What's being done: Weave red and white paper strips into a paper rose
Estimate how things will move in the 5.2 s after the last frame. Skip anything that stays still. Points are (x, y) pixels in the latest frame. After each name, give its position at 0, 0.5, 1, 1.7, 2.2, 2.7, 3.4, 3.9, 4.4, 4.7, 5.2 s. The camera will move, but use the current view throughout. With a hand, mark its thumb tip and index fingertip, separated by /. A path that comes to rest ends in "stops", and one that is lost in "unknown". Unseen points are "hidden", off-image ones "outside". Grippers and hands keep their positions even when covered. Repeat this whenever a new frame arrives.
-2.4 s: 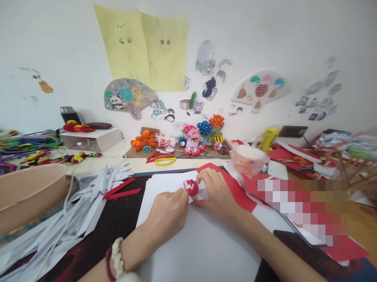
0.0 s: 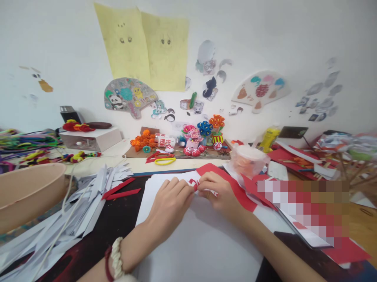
red and white woven paper rose: (193, 186) (194, 188) (195, 195) (198, 190) (199, 190) (196, 185) (195, 185) (190, 185) (187, 187) stops
left hand: (192, 193)/(192, 198) (188, 193)/(192, 201) (196, 194)/(193, 201) (191, 185)/(190, 191) (192, 185)/(193, 193) (187, 181)/(187, 185) (196, 199)/(195, 199) (191, 198)/(191, 203) (191, 201)/(186, 211) stops
right hand: (200, 189)/(198, 197) (198, 190)/(199, 197) (195, 194)/(198, 199) (190, 201)/(189, 190) (193, 201)/(192, 185) (192, 197)/(191, 174) (193, 197)/(194, 170) (193, 194)/(194, 196) (197, 194)/(194, 201) (198, 198)/(197, 206) (195, 200)/(198, 210)

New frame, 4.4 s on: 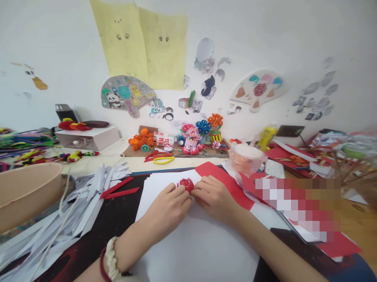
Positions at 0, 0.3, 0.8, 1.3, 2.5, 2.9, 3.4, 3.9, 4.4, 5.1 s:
red and white woven paper rose: (186, 186) (188, 186) (188, 187) (189, 184) (196, 192) (193, 190) (196, 192) (197, 190) (194, 189) (196, 185)
left hand: (189, 199)/(185, 209) (188, 199)/(185, 209) (190, 200)/(187, 208) (190, 193)/(186, 196) (197, 189)/(194, 196) (194, 184)/(187, 194) (192, 183)/(188, 191) (189, 182)/(189, 189) (189, 180)/(186, 183) (197, 195)/(195, 197)
right hand: (195, 193)/(193, 200) (196, 197)/(195, 204) (194, 199)/(197, 208) (192, 190)/(195, 194) (195, 187)/(199, 194) (196, 191)/(191, 181) (189, 204)/(183, 187) (190, 203)/(185, 185) (190, 202)/(188, 182) (194, 195)/(190, 174)

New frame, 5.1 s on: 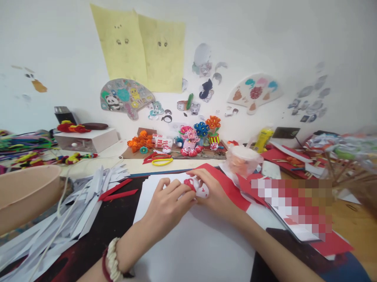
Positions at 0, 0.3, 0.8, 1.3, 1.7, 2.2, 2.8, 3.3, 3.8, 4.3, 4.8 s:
red and white woven paper rose: (194, 186) (186, 184) (185, 185) (187, 187) (188, 188) (189, 187) (191, 188) (192, 189) (196, 193) (197, 193) (195, 187)
left hand: (195, 196)/(193, 198) (186, 191)/(189, 195) (186, 194)/(193, 194) (185, 196)/(185, 203) (186, 198)/(189, 202) (182, 192)/(189, 197) (186, 189)/(188, 193) (190, 186)/(188, 191) (193, 185)/(190, 194) (192, 184)/(190, 192) (192, 185)/(192, 191)
right hand: (192, 197)/(188, 176) (186, 197)/(193, 190) (191, 193)/(193, 194) (198, 197)/(198, 204) (197, 197)/(196, 205) (199, 194)/(198, 201) (195, 189)/(196, 194) (193, 189)/(195, 186) (189, 201)/(183, 189) (190, 204)/(184, 187) (195, 185)/(184, 183)

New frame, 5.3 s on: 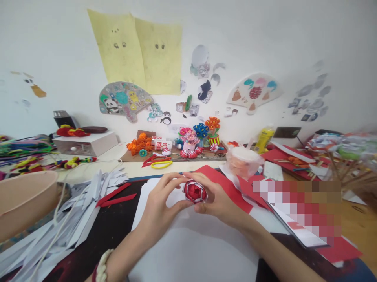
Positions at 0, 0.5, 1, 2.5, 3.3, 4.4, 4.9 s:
red and white woven paper rose: (196, 192) (196, 195) (193, 193) (192, 189) (194, 191) (194, 192) (187, 190)
left hand: (192, 200)/(191, 181) (192, 208)/(196, 183) (192, 205)/(192, 180) (192, 203)/(190, 179) (190, 201)/(183, 180) (182, 195)/(181, 195) (191, 202)/(184, 181)
right hand: (195, 211)/(187, 172) (197, 215)/(188, 178) (203, 209)/(190, 175) (201, 199)/(196, 164) (203, 193)/(190, 171) (202, 187)/(188, 178) (203, 200)/(191, 170)

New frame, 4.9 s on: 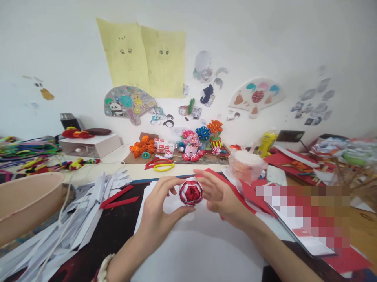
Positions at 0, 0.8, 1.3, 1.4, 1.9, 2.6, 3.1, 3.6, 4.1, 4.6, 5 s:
red and white woven paper rose: (191, 193) (197, 190) (198, 192) (198, 191) (197, 193) (197, 194) (200, 193) (199, 196) (197, 191) stops
left hand: (195, 205)/(188, 184) (191, 202)/(184, 193) (185, 198)/(189, 199) (183, 198)/(188, 201) (187, 199)/(191, 203) (193, 199)/(191, 207) (189, 195)/(190, 198) (189, 198)/(191, 205) (190, 199)/(191, 205) (194, 197)/(195, 209) (197, 200)/(198, 213)
right hand: (207, 203)/(194, 173) (205, 197)/(188, 180) (204, 188)/(189, 193) (203, 188)/(189, 193) (206, 187)/(192, 198) (207, 189)/(191, 199) (209, 193)/(194, 201) (206, 198)/(190, 200) (192, 204)/(191, 201) (193, 205)/(194, 204) (193, 208)/(192, 201)

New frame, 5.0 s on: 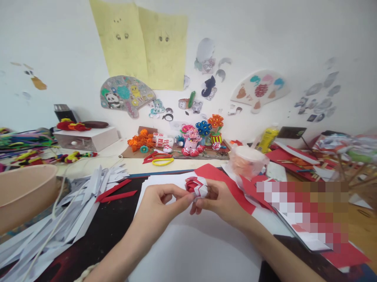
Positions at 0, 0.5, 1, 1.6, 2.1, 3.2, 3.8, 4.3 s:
left hand: (195, 195)/(197, 208) (194, 197)/(195, 202) (191, 194)/(193, 209) (187, 192)/(188, 198) (186, 192)/(187, 200) (191, 195)/(188, 206) (190, 198)/(191, 201) (187, 193)/(188, 200)
right hand: (191, 203)/(191, 196) (194, 203)/(193, 196) (194, 206)/(194, 199) (193, 201)/(192, 196) (191, 203)/(192, 195) (191, 206)/(189, 195) (202, 191)/(190, 200) (195, 205)/(186, 178)

